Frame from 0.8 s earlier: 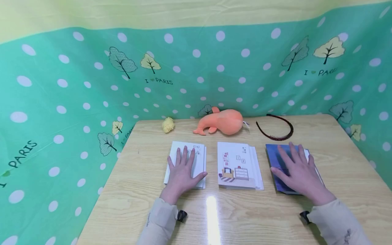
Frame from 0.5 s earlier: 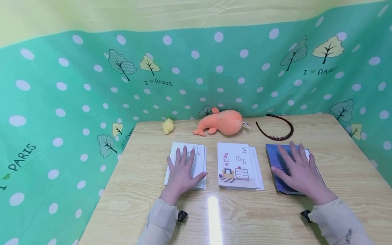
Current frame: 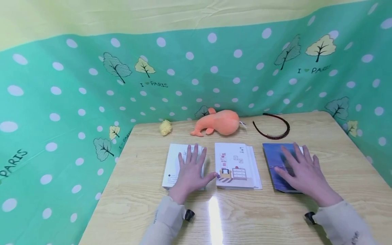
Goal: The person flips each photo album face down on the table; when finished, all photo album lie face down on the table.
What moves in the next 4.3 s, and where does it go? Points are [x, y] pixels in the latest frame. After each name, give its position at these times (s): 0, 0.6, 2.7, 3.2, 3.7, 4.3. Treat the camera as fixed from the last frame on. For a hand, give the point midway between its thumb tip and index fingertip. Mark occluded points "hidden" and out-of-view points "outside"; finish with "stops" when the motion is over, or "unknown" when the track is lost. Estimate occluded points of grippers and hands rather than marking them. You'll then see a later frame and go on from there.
left hand: [209, 162] [242, 166] [281, 180] [282, 181] [293, 183] [298, 173]
right hand: [279, 159] [294, 164] [323, 170] [325, 168] [323, 160] [307, 157]

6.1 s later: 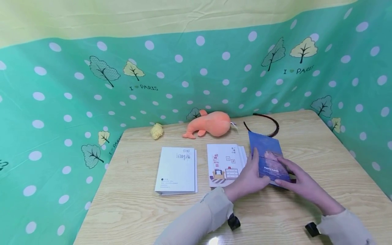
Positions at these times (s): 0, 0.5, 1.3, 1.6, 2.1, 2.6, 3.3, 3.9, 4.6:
blue photo album: [269, 160] [276, 163] stops
left hand: [262, 163] [267, 170] [260, 175] [251, 173] [235, 177] [231, 178] [228, 177] [228, 176] [230, 173]
right hand: [277, 169] [287, 172] [284, 169] [275, 167] [255, 169] [242, 170] [241, 162] [246, 162] [243, 161]

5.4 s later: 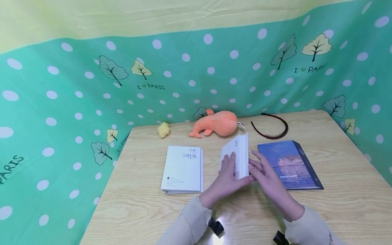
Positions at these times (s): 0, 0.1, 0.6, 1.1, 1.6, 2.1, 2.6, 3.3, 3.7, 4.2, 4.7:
left hand: [241, 165] [240, 163] [232, 159] [223, 161] [223, 167] [225, 173] [221, 176] [208, 171] [189, 166] [178, 169] [179, 171]
right hand: [249, 158] [248, 158] [240, 165] [240, 169] [240, 170] [241, 176] [242, 178] [231, 174] [217, 177] [200, 181] [194, 179]

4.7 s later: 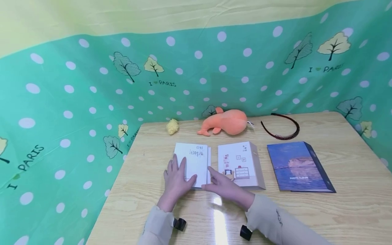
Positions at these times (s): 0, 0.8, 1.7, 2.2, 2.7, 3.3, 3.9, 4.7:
left hand: [188, 168] [185, 166] [192, 169] [194, 169] [190, 164] [183, 162] [169, 161] [181, 173]
right hand: [203, 176] [210, 169] [208, 165] [206, 165] [200, 173] [200, 176] [201, 175] [201, 180]

